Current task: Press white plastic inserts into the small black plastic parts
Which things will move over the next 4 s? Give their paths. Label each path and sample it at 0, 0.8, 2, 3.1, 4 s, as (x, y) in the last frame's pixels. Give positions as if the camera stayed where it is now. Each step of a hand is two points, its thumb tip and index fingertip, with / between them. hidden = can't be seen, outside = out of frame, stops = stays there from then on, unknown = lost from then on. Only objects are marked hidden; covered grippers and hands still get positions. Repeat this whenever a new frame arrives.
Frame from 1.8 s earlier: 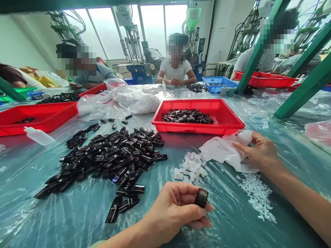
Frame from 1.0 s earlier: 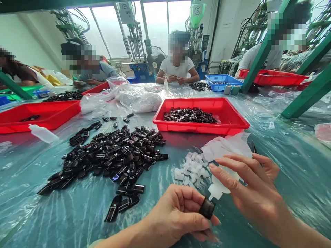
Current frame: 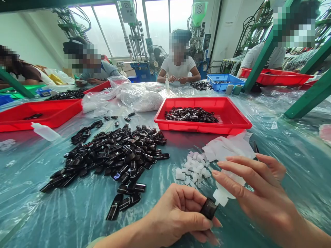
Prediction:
translucent squeeze bottle: (228, 187) (226, 185) (230, 184) (235, 171) hidden
left hand: (216, 225)/(213, 214) (219, 233)/(219, 223) (219, 229)/(216, 220) (219, 232)/(217, 221) (217, 229)/(214, 214)
right hand: (240, 179)/(215, 178) (235, 179)/(213, 176) (241, 173)/(219, 175) (233, 164)/(223, 154) unknown

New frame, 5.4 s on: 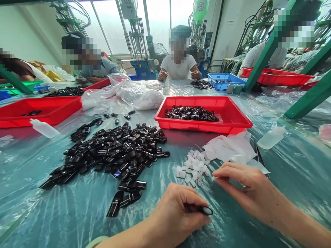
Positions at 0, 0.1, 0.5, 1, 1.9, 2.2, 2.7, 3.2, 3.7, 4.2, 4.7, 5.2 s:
small black plastic shell: (202, 209) (202, 209) (201, 207) (199, 206) (198, 205) (203, 203) (206, 204) (206, 206) (205, 204) (192, 165) hidden hidden
small white plastic cap: (214, 178) (213, 188) (205, 205) (205, 204) (203, 202) hidden hidden hidden hidden hidden hidden hidden
left hand: (211, 221)/(215, 214) (210, 220)/(214, 213) (210, 217)/(212, 221) (208, 216)/(212, 221) (209, 215)/(210, 223) (214, 211)/(206, 216) (202, 185)/(210, 211) (202, 187)/(208, 212) (200, 185)/(207, 212) (202, 162)/(196, 171) (197, 112)/(192, 112) (163, 159)/(171, 162)
right hand: (220, 179)/(214, 182) (220, 189)/(214, 195) (218, 206)/(207, 213) (220, 212)/(206, 212) (216, 208)/(203, 213) (218, 212)/(200, 188) (213, 219)/(194, 191) (207, 224)/(193, 194) (205, 219)/(195, 182) (209, 198)/(199, 164) (211, 200)/(197, 174) (210, 199)/(196, 181)

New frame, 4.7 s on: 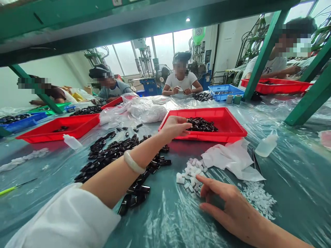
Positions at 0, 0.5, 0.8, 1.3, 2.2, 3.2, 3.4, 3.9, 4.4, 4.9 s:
small black plastic shell: hidden (169, 163) (193, 190) (198, 196) (197, 199) (196, 199) (196, 199) (196, 200) (196, 199) (195, 197)
left hand: (192, 125)/(190, 124) (165, 166)/(172, 168) (189, 192)/(196, 192) (201, 184)/(199, 188) (202, 184)/(199, 204) (201, 184)/(198, 203) (202, 183)/(199, 204) (201, 184)/(199, 204) (200, 183)/(198, 202) (199, 182)/(196, 202)
right hand: (205, 202)/(194, 179) (204, 201)/(193, 185) (205, 195)/(197, 190) (201, 207)/(197, 207) (200, 210)/(199, 212) (203, 212)/(199, 214) (203, 212)/(198, 214) (204, 214)/(201, 218) (205, 213)/(203, 217) (211, 183)/(208, 186)

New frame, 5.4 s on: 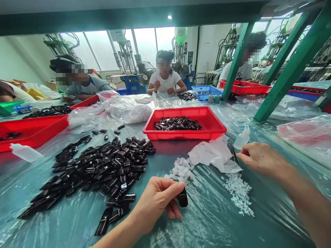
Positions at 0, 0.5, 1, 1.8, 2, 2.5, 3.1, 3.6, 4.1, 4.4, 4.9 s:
small black plastic shell: (182, 197) (183, 200) (182, 202) (192, 213) (193, 214) (192, 216) (191, 216) (184, 203) (189, 209) (191, 212) (192, 213)
white plastic insert: hidden hidden hidden hidden hidden hidden (193, 198) (191, 185) (191, 197) hidden hidden
metal tweezers: (235, 156) (233, 154) (229, 157) (212, 169) (211, 171) (212, 176) (223, 177) (217, 165) (209, 165) (203, 170) (198, 174)
left hand: (186, 181)/(182, 203) (187, 185)/(186, 205) (187, 185)/(186, 205) (197, 218)/(200, 221) (197, 220)/(201, 225) (196, 218)/(200, 228) (195, 216)/(198, 228) (190, 206)/(192, 208) (195, 212)/(200, 210) (195, 203)/(202, 210) (197, 205)/(201, 219)
right hand: (238, 154)/(245, 162) (232, 159)/(234, 155) unknown

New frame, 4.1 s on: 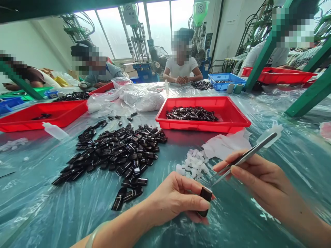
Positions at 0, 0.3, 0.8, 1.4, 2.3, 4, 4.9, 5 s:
small black plastic shell: (205, 201) (207, 204) (207, 205) (207, 204) (207, 205) (211, 209) (210, 202) (210, 202)
white plastic insert: (207, 189) hidden hidden hidden (209, 192) (212, 194) (214, 191) (218, 193)
metal tweezers: (245, 158) (235, 162) (225, 166) (222, 167) (222, 167) hidden (269, 162) (269, 162)
left hand: (213, 206)/(217, 204) (213, 196)/(218, 203) (214, 199)/(217, 212) (214, 199)/(215, 213) (213, 196)/(216, 209) (218, 213)/(222, 209) (215, 213)/(227, 206) (214, 210)/(225, 203)
right hand: (231, 169)/(226, 166) (228, 169)/(224, 169) (218, 174)/(215, 177) (214, 176)/(213, 180) (214, 177)/(213, 180) unknown

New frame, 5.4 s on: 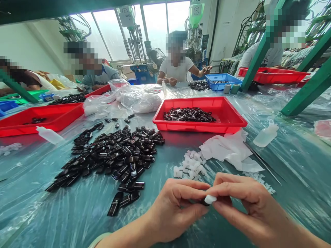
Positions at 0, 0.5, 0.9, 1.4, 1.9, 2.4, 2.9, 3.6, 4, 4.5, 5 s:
translucent squeeze bottle: (265, 136) (265, 136) (265, 136) (265, 136) (245, 154) (222, 174) (220, 181) (222, 184) (223, 184) (222, 184) (220, 184)
small black plastic shell: (204, 202) (204, 200) (203, 198) (203, 194) (203, 197) (207, 205) (209, 207) (208, 207) (208, 207) (208, 208) (210, 211)
white plastic insert: (210, 199) (208, 198) (204, 195) (205, 191) hidden hidden hidden hidden hidden hidden hidden
left hand: (211, 210)/(225, 201) (210, 211)/(222, 206) (210, 209)/(222, 200) (210, 203)/(215, 201) (211, 203)/(212, 196) (216, 214)/(218, 205) (216, 217)/(220, 211) (214, 216)/(218, 210) (213, 216)/(218, 212) (214, 218)/(219, 214) (216, 220)/(220, 216)
right hand: (217, 199)/(209, 208) (215, 200)/(206, 203) (216, 202)/(209, 204) (241, 153)/(251, 137) unknown

